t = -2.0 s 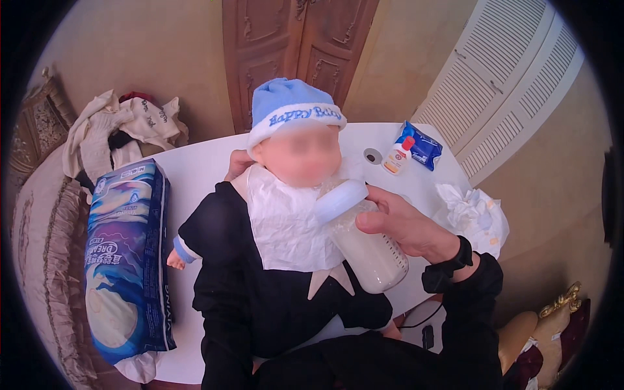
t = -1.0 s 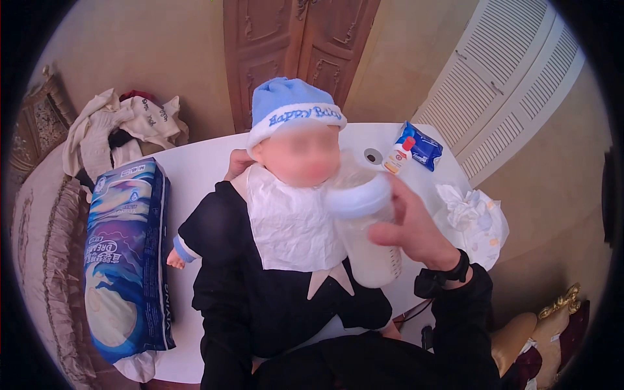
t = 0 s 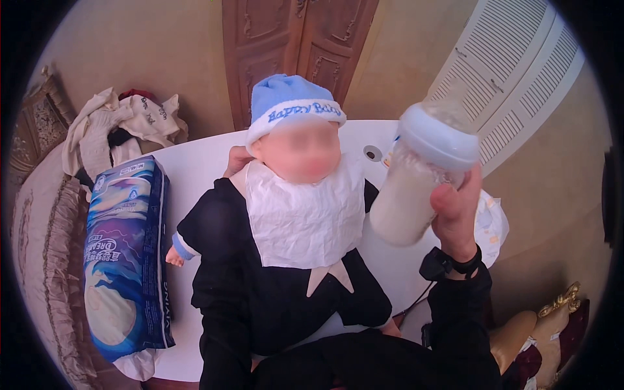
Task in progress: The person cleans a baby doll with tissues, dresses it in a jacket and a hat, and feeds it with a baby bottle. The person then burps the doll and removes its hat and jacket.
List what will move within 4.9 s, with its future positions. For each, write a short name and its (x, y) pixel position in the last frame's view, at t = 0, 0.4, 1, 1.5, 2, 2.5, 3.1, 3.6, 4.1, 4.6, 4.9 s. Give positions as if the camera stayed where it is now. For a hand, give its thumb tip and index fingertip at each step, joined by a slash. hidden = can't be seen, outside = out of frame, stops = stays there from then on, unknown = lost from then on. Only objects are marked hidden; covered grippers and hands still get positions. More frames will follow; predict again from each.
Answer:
baby bottle of milk: (422, 175) (364, 239) (362, 236) (364, 236) (352, 237) (444, 147) (423, 168) stops
right hand: (429, 197)/(448, 119) (356, 227)/(345, 195) (353, 205)/(338, 201) (357, 199)/(338, 202) (351, 221)/(345, 192) (440, 143)/(461, 120) (420, 165)/(441, 149) (375, 219)/(372, 208) (319, 188)/(320, 185) (337, 175)/(336, 172) (364, 216)/(367, 209)

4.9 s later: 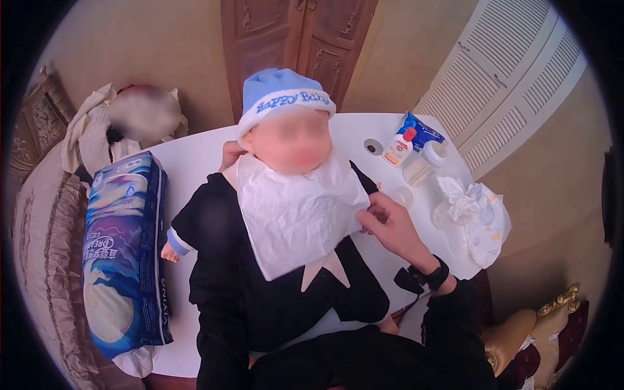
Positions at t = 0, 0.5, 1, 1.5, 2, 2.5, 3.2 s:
baby doll in black outfit and blue hat: hidden hidden hidden hidden hidden (294, 233) (313, 241)
white tissue sheet: (300, 216) (294, 213) (290, 212) (292, 219) (289, 220) (319, 209) (319, 209)
right hand: (362, 212)/(365, 205) (305, 270)/(296, 218) (303, 261)/(303, 210) (307, 258)/(314, 204) (304, 268)/(291, 222) (303, 335)/(273, 342) (322, 326)/(313, 329)

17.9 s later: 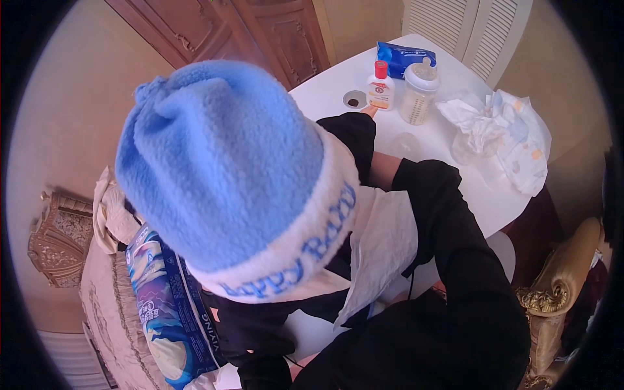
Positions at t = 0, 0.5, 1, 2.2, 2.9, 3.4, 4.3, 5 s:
baby doll in black outfit and blue hat: hidden hidden hidden (285, 275) (304, 267) (321, 249) hidden hidden
white tissue sheet: (380, 244) (380, 244) (380, 244) (380, 244) (380, 244) (380, 244) (380, 244) (346, 214)

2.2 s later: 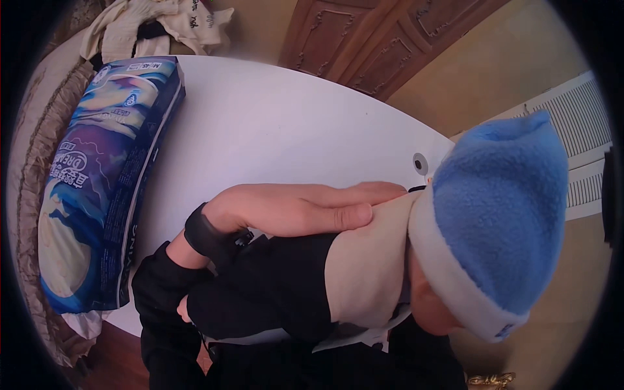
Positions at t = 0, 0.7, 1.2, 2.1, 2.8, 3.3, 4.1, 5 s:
baby doll in black outfit and blue hat: (331, 278) (324, 271) (304, 248) hidden hidden hidden hidden hidden
white tissue sheet: (356, 338) (356, 338) (356, 338) (356, 338) (390, 272) (376, 284) (386, 280) (377, 278)
left hand: (384, 218)/(409, 174) (381, 191)/(405, 185) unknown
right hand: (464, 174)/(501, 187) (380, 179)/(398, 171) (392, 218)/(392, 208) (432, 242)/(412, 247) (427, 222)/(422, 219) (378, 276)/(408, 244) (420, 265)/(446, 210) (356, 266)/(394, 213)

